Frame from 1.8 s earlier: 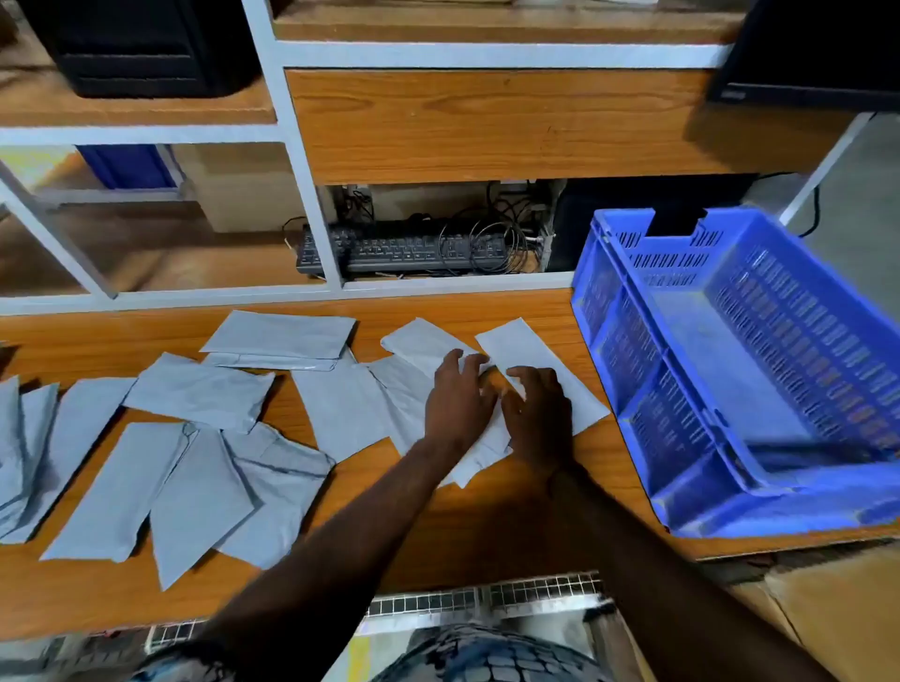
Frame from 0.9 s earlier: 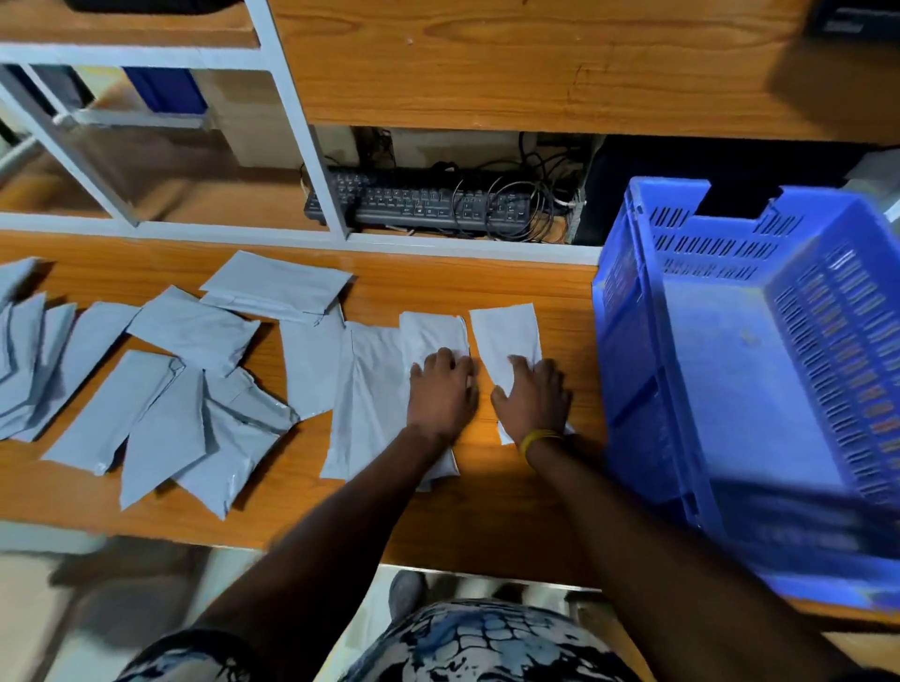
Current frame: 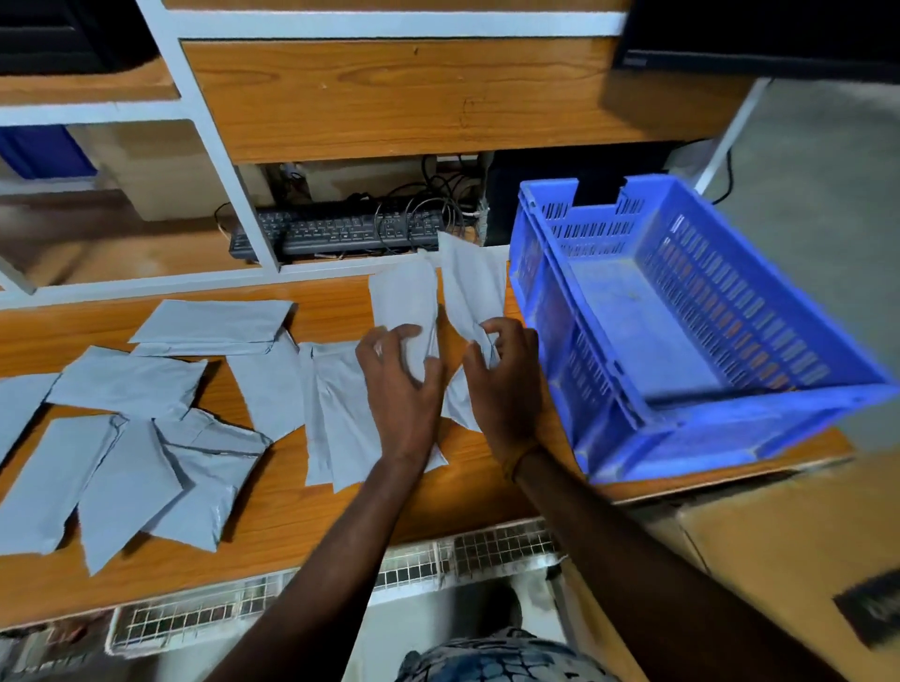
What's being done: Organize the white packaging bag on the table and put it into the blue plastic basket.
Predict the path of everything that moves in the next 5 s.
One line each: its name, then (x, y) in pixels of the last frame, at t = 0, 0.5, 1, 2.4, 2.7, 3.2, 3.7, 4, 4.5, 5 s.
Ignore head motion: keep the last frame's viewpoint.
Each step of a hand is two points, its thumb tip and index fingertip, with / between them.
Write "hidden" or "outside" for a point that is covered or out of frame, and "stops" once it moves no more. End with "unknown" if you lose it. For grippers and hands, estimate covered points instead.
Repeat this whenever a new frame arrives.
white packaging bag: (472, 321) (676, 198) (697, 257) (648, 358) stops
white packaging bag: (408, 321) (541, 221) (635, 239) (601, 325) stops
white packaging bag: (354, 411) (354, 411) (354, 411) (354, 411) (354, 411) (368, 404) (416, 383) (419, 376) (467, 289) (706, 179)
white packaging bag: (332, 422) (332, 422) (332, 422) (332, 422) (332, 422) (332, 422) (353, 403) (356, 392) (406, 299) (616, 188)
left hand: (432, 358)/(415, 331) (554, 288)/(542, 250) (663, 257)/(641, 238) (430, 340)/(426, 326) (338, 415)/(323, 398) (335, 432)/(322, 414) (398, 412)/(366, 392) (379, 407)/(359, 390) (418, 325)/(408, 301) (621, 226)/(615, 197)
right hand: (475, 345)/(483, 330) (655, 253)/(669, 229) (676, 266)/(690, 260) (510, 281)/(507, 267) (389, 393)/(390, 375) (377, 432)/(382, 388) (408, 408)/(417, 380) (424, 395)/(423, 381) (471, 321)/(476, 302) (700, 234)/(708, 210)

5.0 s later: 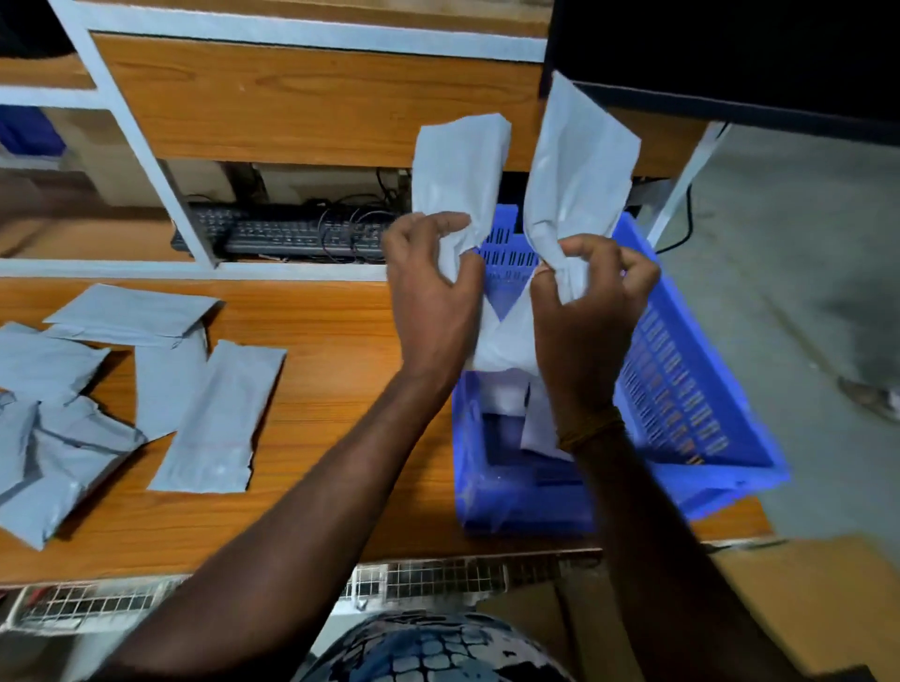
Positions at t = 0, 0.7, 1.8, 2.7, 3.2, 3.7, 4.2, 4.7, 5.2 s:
white packaging bag: (570, 218) (563, 367) (558, 371) (558, 371) (558, 371) (558, 371) (558, 371) (558, 371) hidden
white packaging bag: (458, 218) (513, 364) (509, 389) hidden hidden hidden hidden hidden hidden
white packaging bag: (221, 418) (221, 418) (221, 418) (227, 408) (258, 393) (267, 393) (275, 399) (272, 370) (461, 241)
white packaging bag: (167, 382) (167, 382) (167, 382) (167, 382) (167, 382) (170, 377) (188, 415) (184, 376) (339, 234)
left hand: (466, 259)/(464, 228) (521, 362)/(503, 346) (302, 362)/(312, 349) (167, 420)/(174, 392) (180, 431)/(176, 425) (205, 392)/(208, 376) (217, 437)/(212, 404) (215, 396)/(202, 367) (376, 280)/(362, 241)
right hand: (550, 277)/(562, 252) (564, 369)/(578, 358) (370, 339)/(368, 325) (186, 441)/(201, 400) (230, 419)/(243, 396) (230, 423)/(255, 393) (242, 426)/(277, 400) (268, 390)/(280, 368) (461, 278)/(481, 254)

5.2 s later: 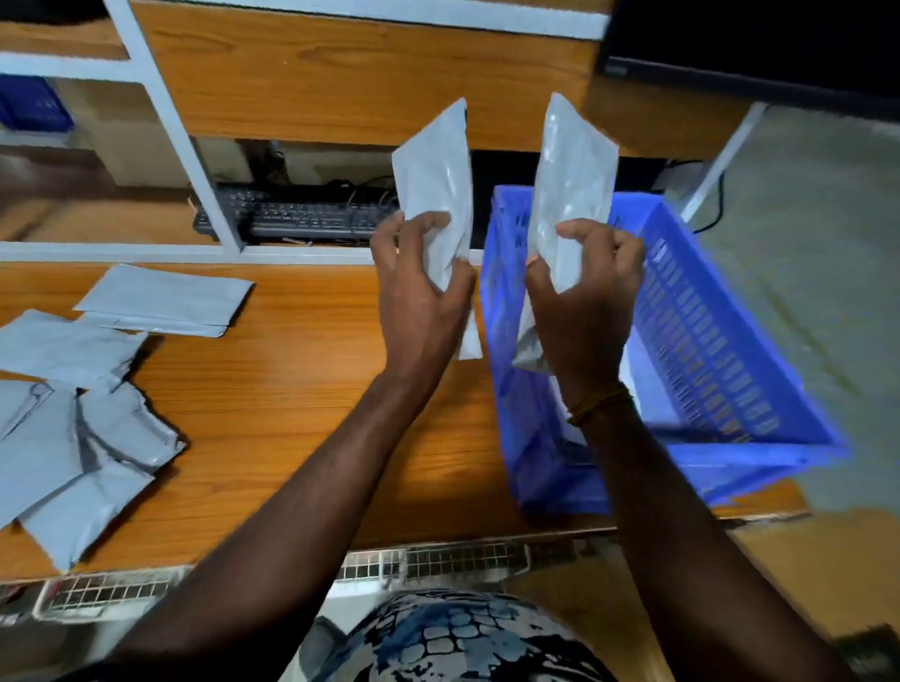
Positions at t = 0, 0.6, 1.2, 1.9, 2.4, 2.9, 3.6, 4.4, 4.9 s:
white packaging bag: (567, 225) (652, 331) (633, 376) hidden hidden hidden hidden hidden hidden
white packaging bag: (439, 218) (576, 327) (578, 389) hidden hidden hidden hidden hidden hidden
white packaging bag: (67, 350) (67, 350) (67, 350) (67, 350) (67, 350) (67, 350) (54, 349) (111, 358) (238, 355)
white packaging bag: (35, 453) (35, 453) (35, 453) (35, 453) (35, 453) (35, 453) (39, 435) (48, 442) (146, 458)
left hand: (457, 264)/(442, 225) (580, 335)/(563, 314) (601, 309)/(595, 294) (202, 442)/(205, 425) outside (7, 440)/(4, 431) (77, 419)/(39, 414) (61, 422)/(41, 408) (151, 451)/(142, 406)
right hand: (545, 262)/(563, 238) (618, 340)/(637, 329) (635, 284)/(640, 275) (261, 404)/(249, 385) (41, 496)/(30, 476) (32, 424)/(30, 415) (56, 389)/(54, 353) (106, 401)/(109, 353) (219, 407)/(244, 349)

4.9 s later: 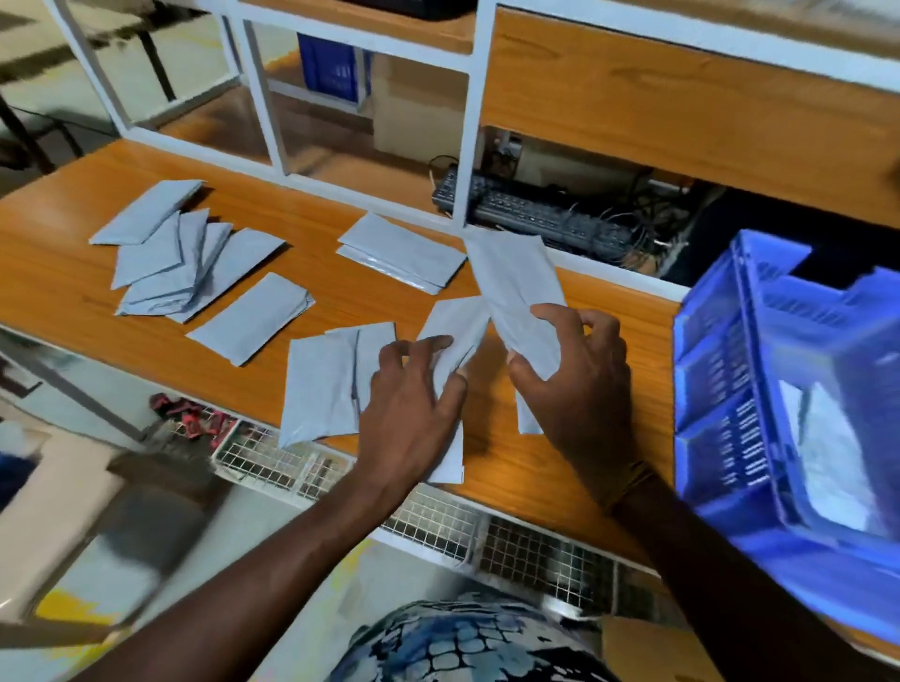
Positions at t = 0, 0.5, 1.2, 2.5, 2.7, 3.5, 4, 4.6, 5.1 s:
white packaging bag: (523, 316) (850, 323) (846, 420) hidden hidden hidden hidden hidden (887, 417)
white packaging bag: (447, 373) (727, 339) (767, 408) hidden hidden hidden hidden hidden hidden
white packaging bag: (319, 387) (319, 387) (319, 387) (319, 387) (319, 387) (302, 365) (291, 367) (373, 319) (612, 286)
white packaging bag: (371, 359) (371, 359) (371, 359) (371, 359) (371, 359) (363, 351) (361, 352) (440, 326) (695, 312)
left hand: (461, 369)/(448, 332) (749, 341)/(723, 299) (801, 400)/(770, 380) (375, 368)/(382, 362) (347, 371)/(351, 362) (334, 367)/(304, 346) (323, 377)/(304, 347) (386, 336)/(373, 309) (615, 310)/(609, 274)
right hand: (516, 353)/(539, 313) (815, 367)/(845, 330) (826, 411)/(851, 394) (420, 366)/(415, 348) (389, 375)/(383, 358) (360, 356)/(362, 328) (351, 374)/(363, 334) (437, 348)/(447, 314) (675, 331)/(693, 294)

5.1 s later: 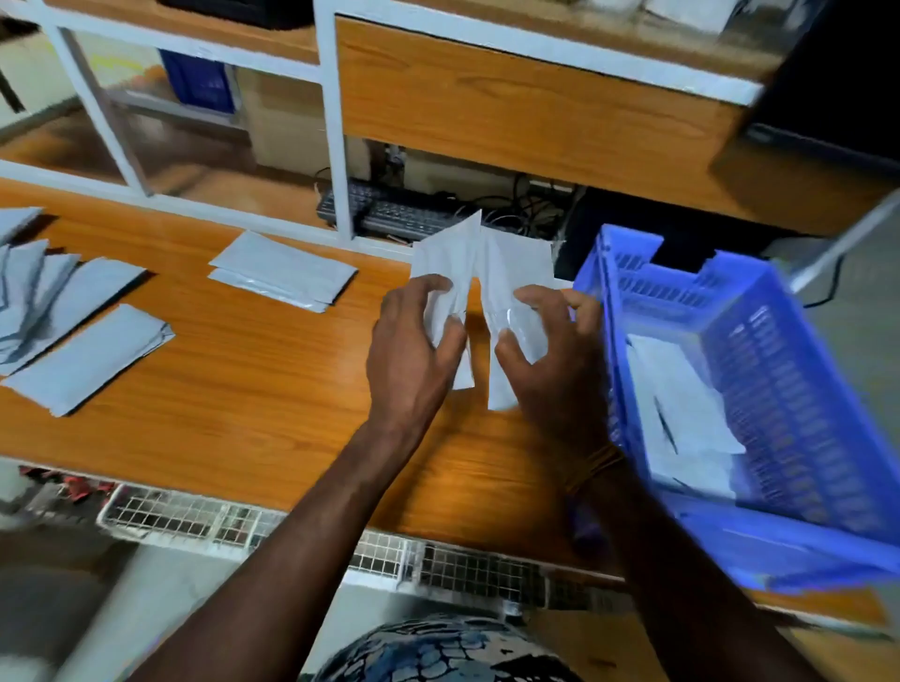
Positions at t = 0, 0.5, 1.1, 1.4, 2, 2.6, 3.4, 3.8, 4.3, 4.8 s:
white packaging bag: (444, 293) (717, 307) (638, 403) (658, 416) (658, 416) hidden hidden hidden hidden hidden
white packaging bag: (516, 312) (776, 330) (694, 403) stops
white packaging bag: (284, 266) (284, 266) (284, 266) (284, 266) (284, 266) (284, 266) (284, 266) (280, 258) (330, 269) (344, 296)
white packaging bag: (267, 291) (267, 291) (267, 291) (267, 291) (267, 291) (267, 291) (267, 291) (267, 291) (275, 281) (272, 310)
left hand: (455, 316)/(446, 280) (714, 319)/(708, 286) (659, 399)/(642, 374) (696, 366)/(691, 343) (356, 377)/(363, 365) (65, 424)/(79, 411) (182, 308)/(179, 297) (250, 286)/(245, 276) (291, 280)/(292, 261) (295, 314)/(282, 289)
right hand: (509, 331)/(522, 293) (759, 338)/(776, 314) (689, 380)/(701, 366) (725, 332)/(734, 317) (402, 368)/(398, 347) (151, 413)/(148, 393) (233, 304)/(235, 288) (269, 285)/(271, 255) (311, 281)/(329, 260) (315, 312)/(337, 295)

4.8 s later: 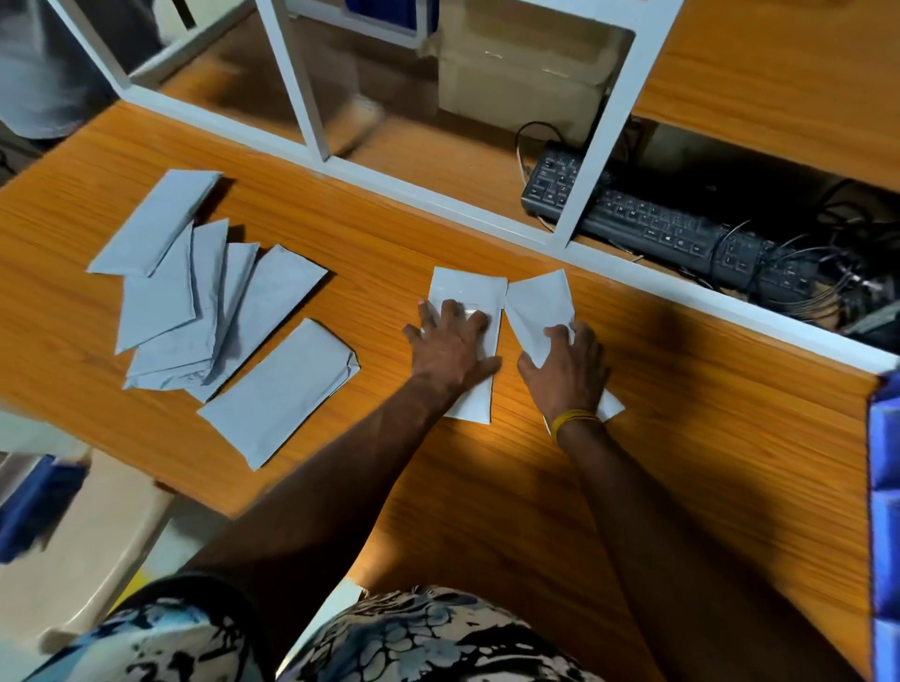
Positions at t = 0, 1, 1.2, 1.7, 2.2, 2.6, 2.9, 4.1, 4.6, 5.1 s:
white packaging bag: (560, 342) (771, 645) outside hidden outside outside outside hidden hidden hidden
white packaging bag: (463, 340) (587, 523) (799, 625) outside outside outside outside hidden hidden hidden
left hand: (498, 361)/(481, 318) (611, 614)/(602, 539) outside/(817, 664) outside outside outside outside (257, 649)/(265, 607) (228, 457)/(231, 436) (199, 363)/(182, 344)
right hand: (519, 357)/(549, 335) (719, 641)/(778, 616) outside unknown

